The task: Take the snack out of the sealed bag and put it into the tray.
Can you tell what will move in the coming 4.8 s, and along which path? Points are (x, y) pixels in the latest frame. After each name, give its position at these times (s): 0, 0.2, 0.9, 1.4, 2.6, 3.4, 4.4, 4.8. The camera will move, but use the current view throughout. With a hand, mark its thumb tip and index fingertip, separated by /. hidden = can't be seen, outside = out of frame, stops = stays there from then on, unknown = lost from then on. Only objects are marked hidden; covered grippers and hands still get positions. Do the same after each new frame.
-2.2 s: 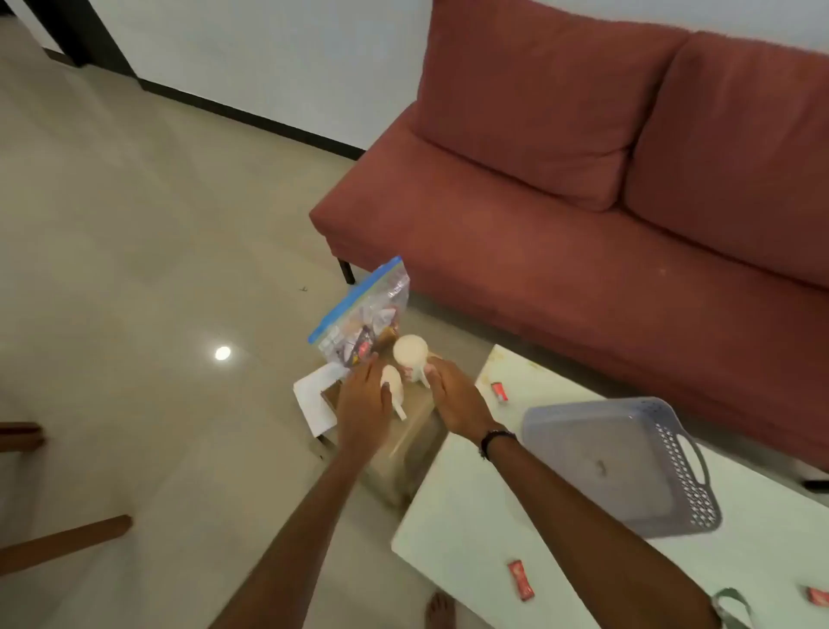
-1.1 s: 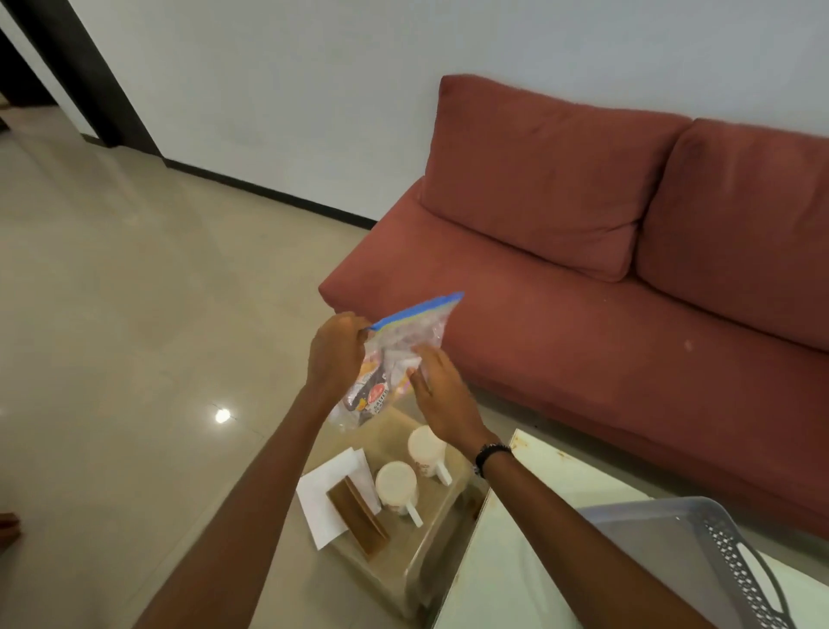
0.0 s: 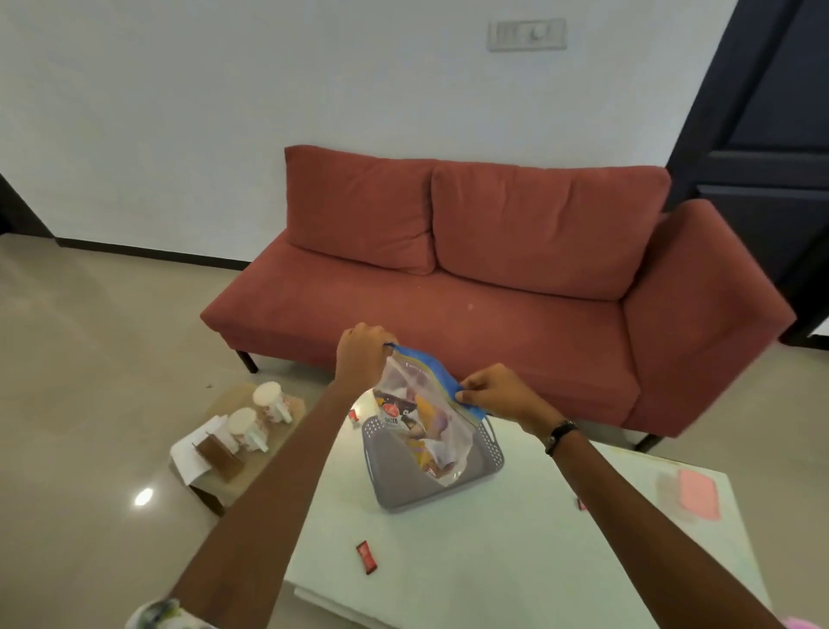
clear zip bag with blue seal: (426, 412) (460, 433) (440, 469) (408, 468) (408, 501) (421, 501) (432, 528) (427, 511)
left hand: (388, 344)/(396, 345) (428, 360)/(425, 348) (436, 442)/(441, 448) (414, 444)/(414, 454) (415, 480)/(420, 503) (422, 495)/(410, 517) (420, 455)/(416, 474) (408, 447)/(406, 466)
right hand: (459, 398)/(465, 410) (465, 408)/(464, 415) (431, 453)/(433, 454) (422, 455)/(426, 464) (413, 498)/(405, 507) (424, 498)/(431, 506) (450, 516)/(466, 538) (438, 445)/(443, 446)

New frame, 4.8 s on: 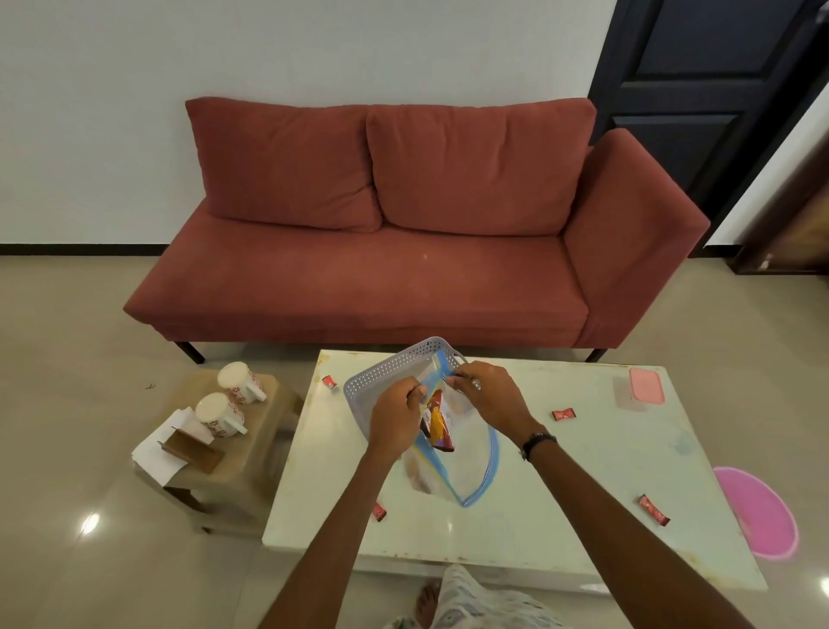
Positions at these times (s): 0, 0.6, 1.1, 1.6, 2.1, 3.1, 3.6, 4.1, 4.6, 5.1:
clear zip bag with blue seal: (451, 438) (451, 442) (449, 444) (427, 428) (403, 365) (400, 347) (404, 354) (424, 359) (439, 377) (408, 377)
salted peanuts packet: hidden hidden hidden (407, 397) (411, 331) (442, 348) stops
red and yellow snack packet: hidden hidden hidden hidden hidden (387, 334) (393, 341) (399, 373) (412, 415) (415, 367)
red and yellow snack packet: hidden hidden hidden hidden hidden (387, 358) (391, 366) (397, 374) (404, 383) (411, 392)
left hand: (421, 384)/(423, 402) (400, 386)/(405, 393) (388, 391)/(391, 395) (371, 376)/(377, 386) (357, 330)/(364, 341) (376, 337)/(375, 349) (377, 346)/(375, 354) (390, 355)/(389, 364) (399, 372)/(399, 382) (378, 361)/(379, 370)
right hand: (450, 376)/(453, 377) (479, 377)/(480, 373) (402, 420)/(417, 429) (423, 387)/(421, 394) (431, 313)/(439, 318) (450, 341)/(451, 344) (458, 343)/(459, 340) (400, 374)/(393, 373) (401, 384)/(404, 375) (424, 358)/(425, 360)

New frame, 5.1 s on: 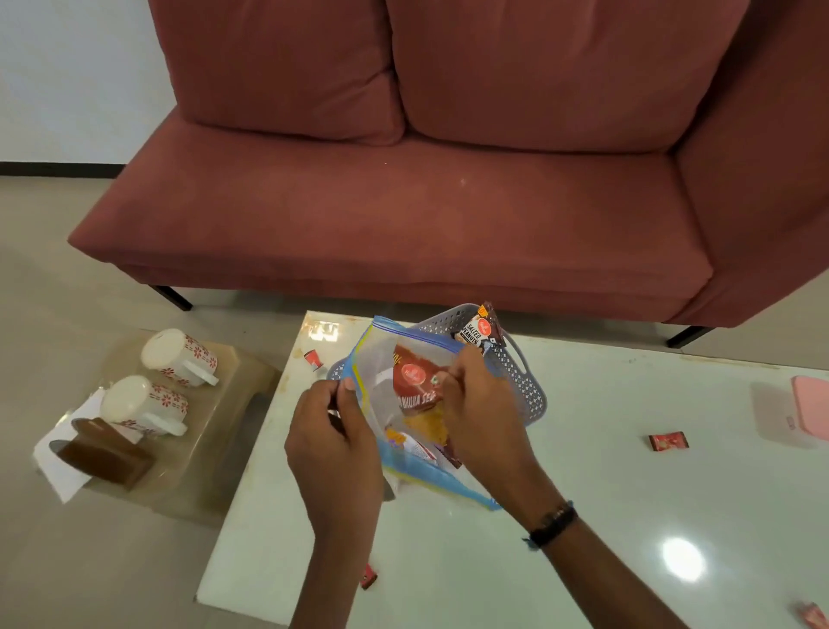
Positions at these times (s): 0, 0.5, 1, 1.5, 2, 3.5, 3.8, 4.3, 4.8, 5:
clear zip bag with blue seal: (408, 412) (412, 387) (420, 373) (420, 375) (373, 434) (360, 411) (376, 402) (390, 401) (383, 385) (404, 349)
red and yellow snack packet: (422, 399) (485, 297) (514, 365) (506, 376) (516, 374) stops
red and yellow snack packet: (412, 447) (416, 430) (420, 415) (417, 414) (356, 445) (486, 323) (467, 351) (473, 373) stops
left hand: (346, 380)/(352, 392) (329, 337)/(343, 361) (346, 333)/(359, 351) (357, 344)/(356, 358) (312, 393)/(318, 407) (286, 368)/(291, 389) (307, 354)/(310, 374) (331, 358)/(332, 376) (309, 347)/(318, 365) (303, 319)/(316, 337)
right hand: (446, 368)/(448, 374) (567, 262)/(575, 285) (553, 359)/(554, 371) (531, 385)/(540, 391) (368, 384)/(365, 392) (507, 321)/(511, 335) (487, 350)/(486, 358) (500, 377)/(501, 374) (487, 433)/(492, 396) (434, 485)/(465, 396)

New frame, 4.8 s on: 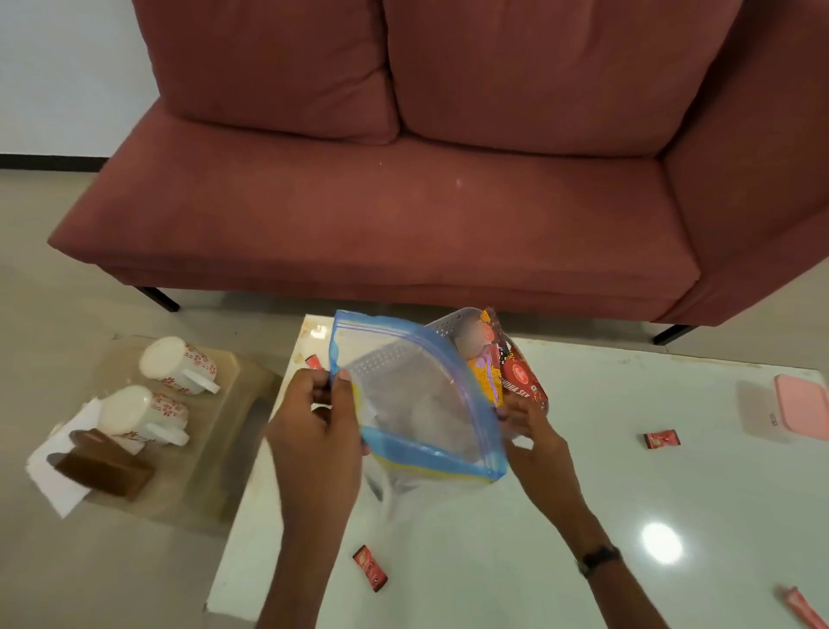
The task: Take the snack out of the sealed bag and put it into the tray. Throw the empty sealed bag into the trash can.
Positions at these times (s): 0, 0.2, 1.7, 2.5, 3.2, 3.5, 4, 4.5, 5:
clear zip bag with blue seal: (414, 405) (440, 371) hidden outside outside outside outside outside hidden
left hand: (339, 367)/(349, 385) (338, 342)/(353, 361) unknown
right hand: (499, 440)/(504, 404) (465, 499)/(489, 411) unknown

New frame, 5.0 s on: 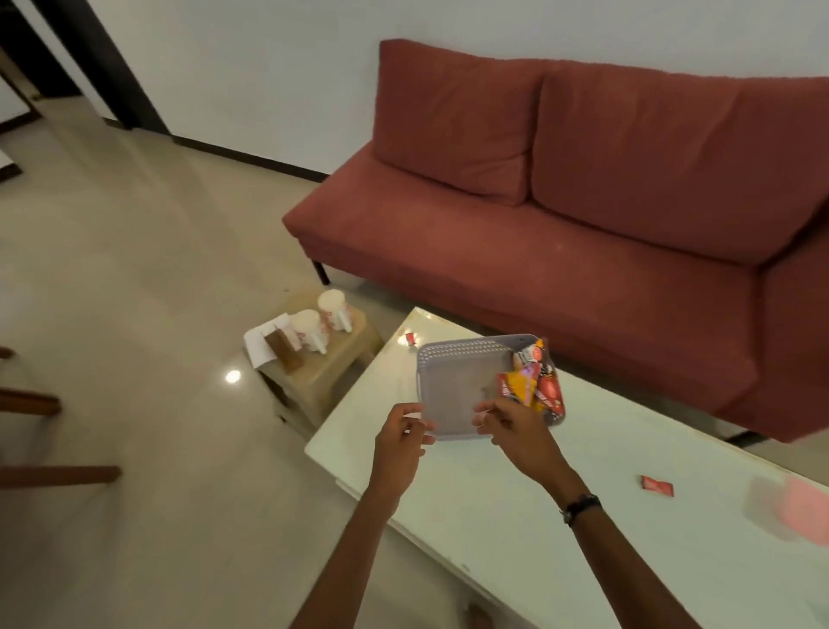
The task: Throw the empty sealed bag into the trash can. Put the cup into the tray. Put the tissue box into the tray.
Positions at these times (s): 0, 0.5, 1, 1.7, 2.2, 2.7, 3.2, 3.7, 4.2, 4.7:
white mug with red flowers: (308, 328) (308, 328) (309, 324) (369, 317) (482, 364) (482, 367) (484, 370) (496, 372) stops
white mug with red flowers: (334, 307) (334, 307) (335, 306) (412, 329) (498, 405) (491, 416) (494, 417) (514, 420) stops
left hand: (420, 423)/(428, 411) (319, 361)/(325, 357) (323, 339)/(326, 339) (361, 331)/(362, 341) (464, 367)/(464, 375) (461, 369)/(465, 373) (458, 371)/(462, 373) (366, 352)/(372, 347) (273, 346)/(258, 338) (277, 343)/(272, 327)
right hand: (487, 417)/(475, 414) (367, 352)/(362, 352) (342, 325)/(345, 319) (388, 345)/(391, 353) (462, 400)/(464, 400) (457, 406)/(458, 401) (457, 401)/(459, 401) (400, 377)/(399, 369) (282, 342)/(284, 335) (288, 337)/(290, 330)

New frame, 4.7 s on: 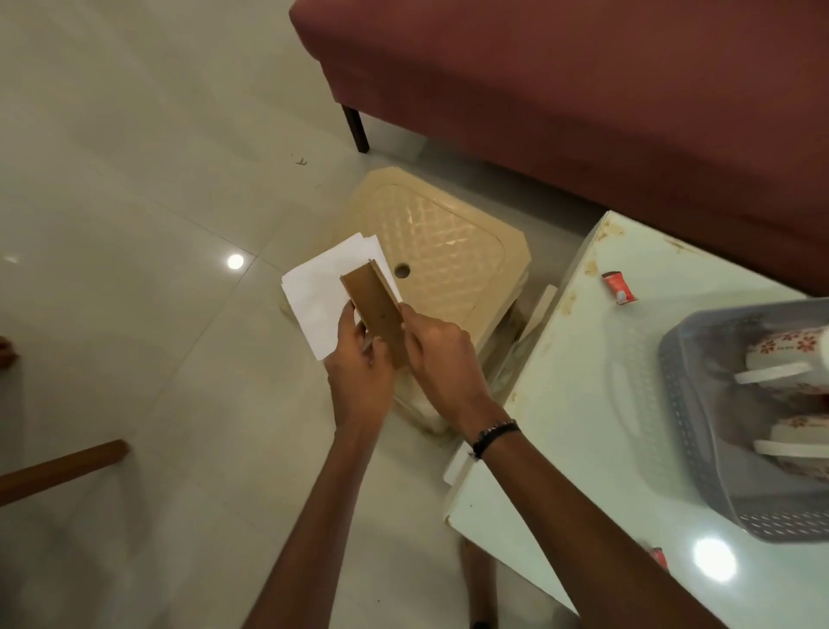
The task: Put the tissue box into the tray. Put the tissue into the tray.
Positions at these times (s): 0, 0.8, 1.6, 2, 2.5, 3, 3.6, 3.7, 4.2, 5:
brown wooden tissue holder: (377, 311) (738, 413) (723, 415) (737, 414) stops
stack of white tissues: (332, 291) (332, 291) (332, 291) (332, 291) (336, 289) (404, 299) (766, 403) (774, 400) (735, 392) (753, 410)
left hand: (377, 335)/(354, 293) (813, 449)/(771, 382) (689, 405)/(670, 360) (411, 332)/(391, 306) (327, 313)/(287, 316) (408, 303)/(411, 288) (794, 423)/(774, 400) (820, 426)/(795, 401) (806, 415)/(774, 403) (784, 432)/(781, 428)
right hand: (404, 322)/(399, 299) (812, 461)/(805, 436) (797, 422)/(802, 401) (482, 322)/(468, 291) (366, 324)/(355, 303) (431, 303)/(442, 279) outside outside (787, 426)/(799, 412) (799, 428)/(796, 430)

